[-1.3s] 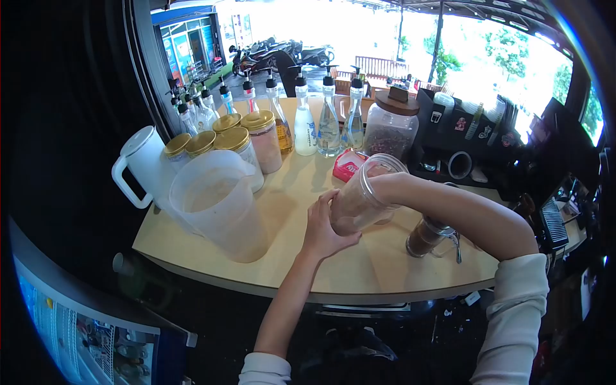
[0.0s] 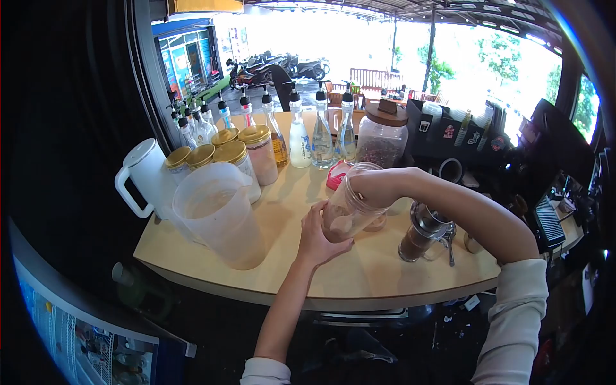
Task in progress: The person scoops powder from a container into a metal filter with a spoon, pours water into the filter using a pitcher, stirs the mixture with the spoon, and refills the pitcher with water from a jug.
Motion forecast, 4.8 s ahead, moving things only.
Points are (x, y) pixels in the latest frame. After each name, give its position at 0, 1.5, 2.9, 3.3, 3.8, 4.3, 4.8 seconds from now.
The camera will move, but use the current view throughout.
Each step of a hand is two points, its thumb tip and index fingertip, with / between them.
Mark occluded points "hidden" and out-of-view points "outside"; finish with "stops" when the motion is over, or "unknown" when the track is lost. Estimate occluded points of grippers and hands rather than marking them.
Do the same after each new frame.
clear plastic powder container: (352, 205) (342, 201) stops
white plastic spoon: (343, 222) (445, 190) (442, 196) (445, 197) (448, 202) (435, 215) (438, 206)
left hand: (350, 241)/(327, 202) (359, 237)/(335, 203) (365, 234)/(342, 200) (361, 235)/(338, 203) (362, 233)/(339, 200) (362, 234)/(338, 200) (366, 237)/(338, 200)
right hand: (359, 211)/(359, 207) (480, 191)/(471, 183) (474, 212)/(471, 193) (477, 216)/(474, 194) (480, 221)/(477, 201) (472, 237)/(468, 215) (476, 231)/(472, 208)

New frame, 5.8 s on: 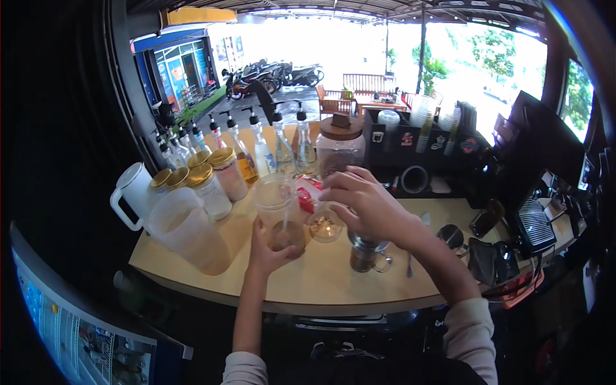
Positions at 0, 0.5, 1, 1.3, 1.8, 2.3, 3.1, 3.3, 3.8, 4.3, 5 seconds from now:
small steel pitcher: (449, 239) (449, 239) (452, 244) (454, 243) (454, 229) (422, 196) (404, 188) (402, 189) (402, 184) (407, 182) (406, 179)
left hand: (296, 246)/(269, 217) (351, 240)/(332, 214) (377, 252)/(361, 197) (377, 251)/(361, 200) (375, 253)/(363, 208) (374, 252)/(361, 213) (374, 252)/(362, 213) unknown
right hand: (334, 211)/(326, 203) (470, 244)/(472, 237) (464, 244)/(460, 249) (463, 244)/(459, 251) (468, 227)/(469, 233) (433, 188)/(444, 190) (405, 183)/(422, 181) (404, 185)/(417, 181) (403, 181)/(419, 180) (408, 179)/(422, 177) (407, 175)/(421, 173)

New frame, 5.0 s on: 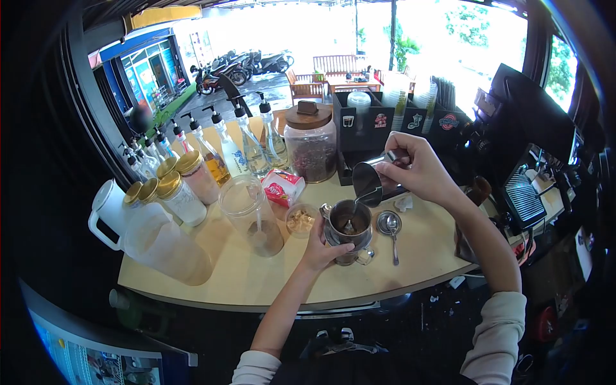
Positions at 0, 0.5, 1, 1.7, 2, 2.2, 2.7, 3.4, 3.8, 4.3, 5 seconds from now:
small steel pitcher: (373, 182) (418, 201) (434, 223) (440, 218) stops
metal spoon: (395, 244) (395, 244) (395, 244) (395, 238) (394, 236) (393, 231) (409, 202) (361, 212) (358, 216) stops
right hand: (380, 166)/(395, 162) (431, 183)/(438, 190) (447, 216)/(448, 224) (394, 251)/(401, 244) (396, 247)/(398, 244) (396, 244)/(397, 244) (418, 213)/(421, 208) (363, 209)/(364, 205) (368, 216)/(365, 213) (371, 215)/(369, 208) (365, 217)/(363, 210)

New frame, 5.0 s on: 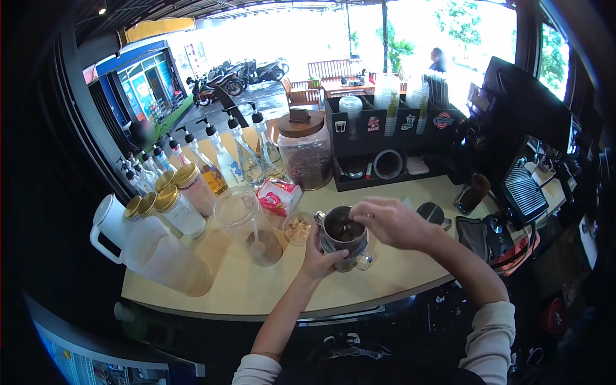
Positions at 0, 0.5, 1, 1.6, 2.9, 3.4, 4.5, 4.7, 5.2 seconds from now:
left hand: (348, 253)/(330, 216) (349, 253)/(332, 215) (348, 254)/(333, 215) (348, 252)/(332, 216) (350, 254)/(334, 218) (348, 253)/(332, 216) (363, 251)/(321, 224) (366, 243)/(321, 216) (361, 252)/(321, 209)
right hand: (358, 223)/(356, 216) (361, 220)/(360, 215) (360, 227)/(359, 222) (362, 220)/(360, 215) (361, 226)/(358, 221) (366, 227)/(361, 220) (357, 235)/(356, 228) (359, 228)/(357, 222) (363, 221)/(362, 215)

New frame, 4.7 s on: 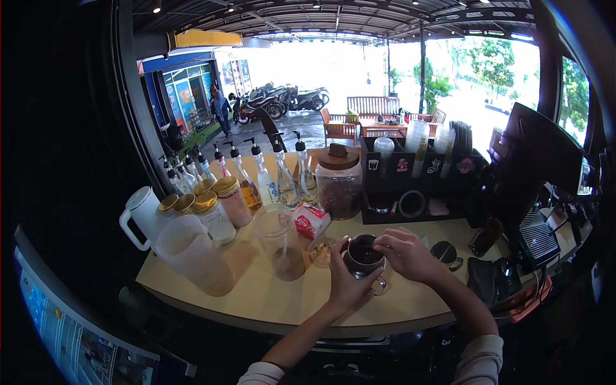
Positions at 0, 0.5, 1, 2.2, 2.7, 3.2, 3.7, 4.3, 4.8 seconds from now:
left hand: (381, 269)/(346, 240) (376, 276)/(347, 235) (373, 277)/(352, 231) (372, 277)/(357, 237) (378, 275)/(362, 237) (378, 274)/(360, 236) (374, 275)/(356, 235) (371, 275)/(357, 233) (379, 272)/(361, 237)
right hand: (377, 253)/(376, 247) (381, 247)/(381, 242) (386, 248)/(388, 244) (388, 246)/(388, 242) (385, 251)/(384, 245) stops

